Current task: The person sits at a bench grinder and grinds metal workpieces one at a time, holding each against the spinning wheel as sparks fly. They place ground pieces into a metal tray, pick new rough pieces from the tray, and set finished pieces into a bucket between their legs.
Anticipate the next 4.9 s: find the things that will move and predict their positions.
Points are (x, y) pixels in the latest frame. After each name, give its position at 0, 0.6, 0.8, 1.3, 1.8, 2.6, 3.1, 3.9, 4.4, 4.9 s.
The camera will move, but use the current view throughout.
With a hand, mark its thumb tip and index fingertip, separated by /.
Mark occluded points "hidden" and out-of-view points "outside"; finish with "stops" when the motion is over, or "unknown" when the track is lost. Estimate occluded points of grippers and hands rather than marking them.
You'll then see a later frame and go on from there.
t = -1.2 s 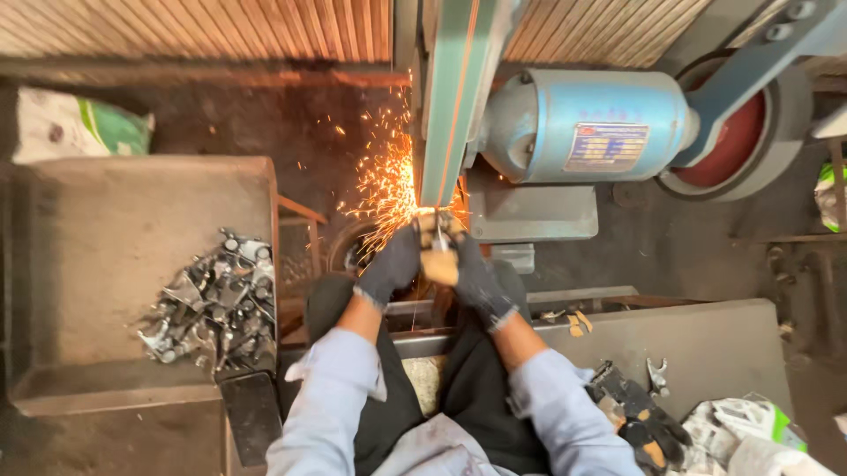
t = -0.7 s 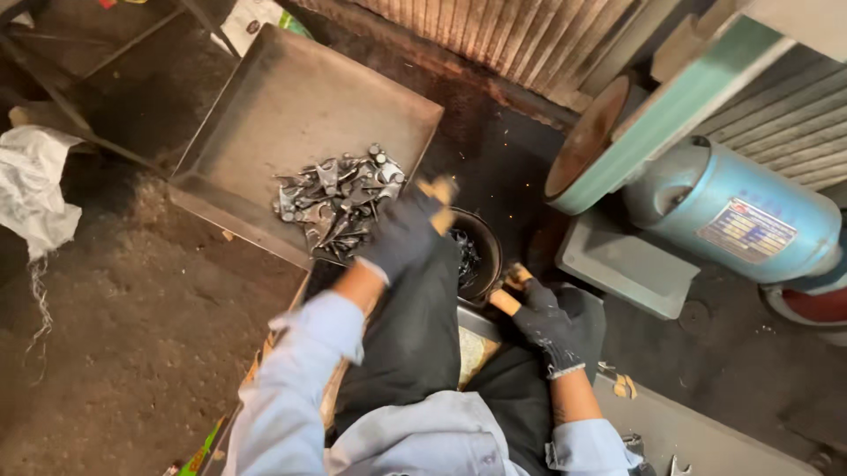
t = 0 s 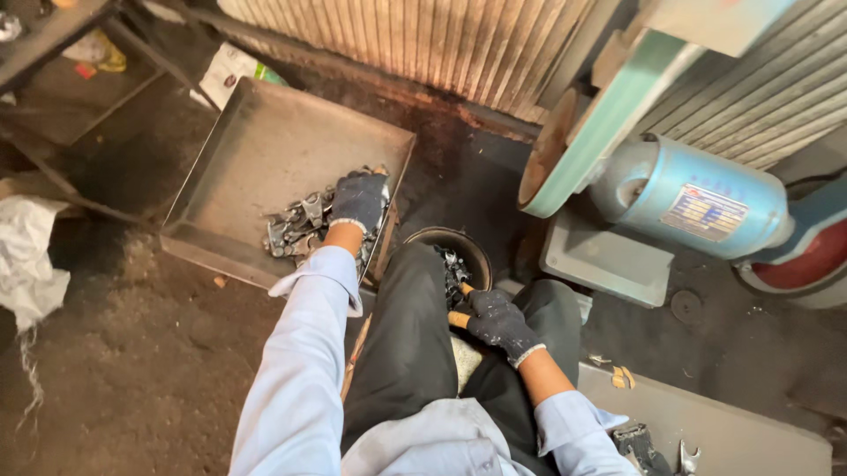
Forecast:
forked metal workpiece: hidden hidden (410, 190) (525, 306) (514, 314) (522, 244) (490, 261) hidden hidden hidden
forked metal workpiece: hidden hidden hidden hidden hidden hidden hidden (492, 269) (508, 303) (527, 241)
left hand: (384, 177)/(383, 173) (390, 169)/(393, 155) (417, 197)/(412, 186) (504, 316)/(508, 319) (519, 356)/(529, 303) (530, 243)/(538, 247) (479, 273)/(484, 231) (482, 256)/(491, 261) (515, 342)/(515, 292) (539, 232)/(544, 236)
right hand: (449, 318)/(460, 284) (447, 316)/(459, 288) (450, 307)/(464, 275) (514, 322)/(508, 305) (512, 330)/(498, 330) (502, 252)/(504, 253) (499, 287)/(519, 269) (484, 285)/(503, 251) (513, 313)/(498, 307) (514, 260)/(514, 251)

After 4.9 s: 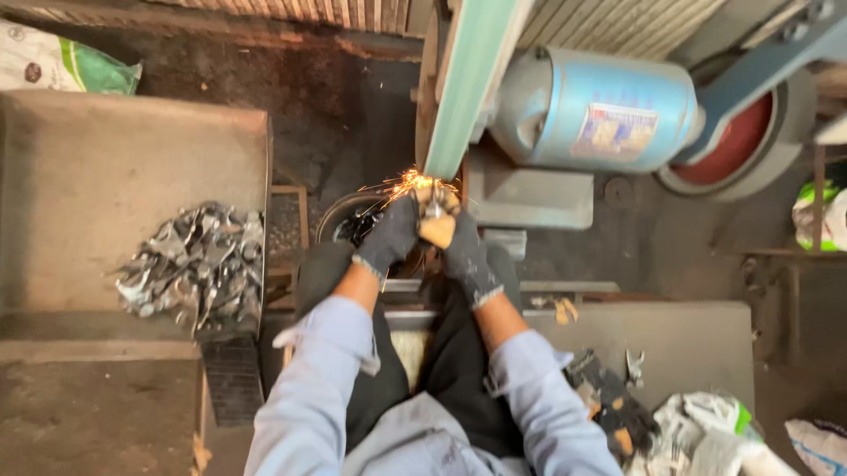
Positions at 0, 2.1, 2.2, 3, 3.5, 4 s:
forked metal workpiece: hidden (423, 276) (419, 272) (436, 202) (443, 213) hidden
left hand: (443, 192)/(451, 194) (435, 309)/(437, 280) (428, 310)/(430, 280) (445, 204)/(455, 198) (444, 229)/(450, 195) (265, 216)/(261, 193)
right hand: (428, 226)/(426, 214) (421, 295)/(401, 293) (420, 297)/(403, 298) (431, 212)/(422, 200) (428, 233)/(428, 195) (388, 324)/(398, 280)

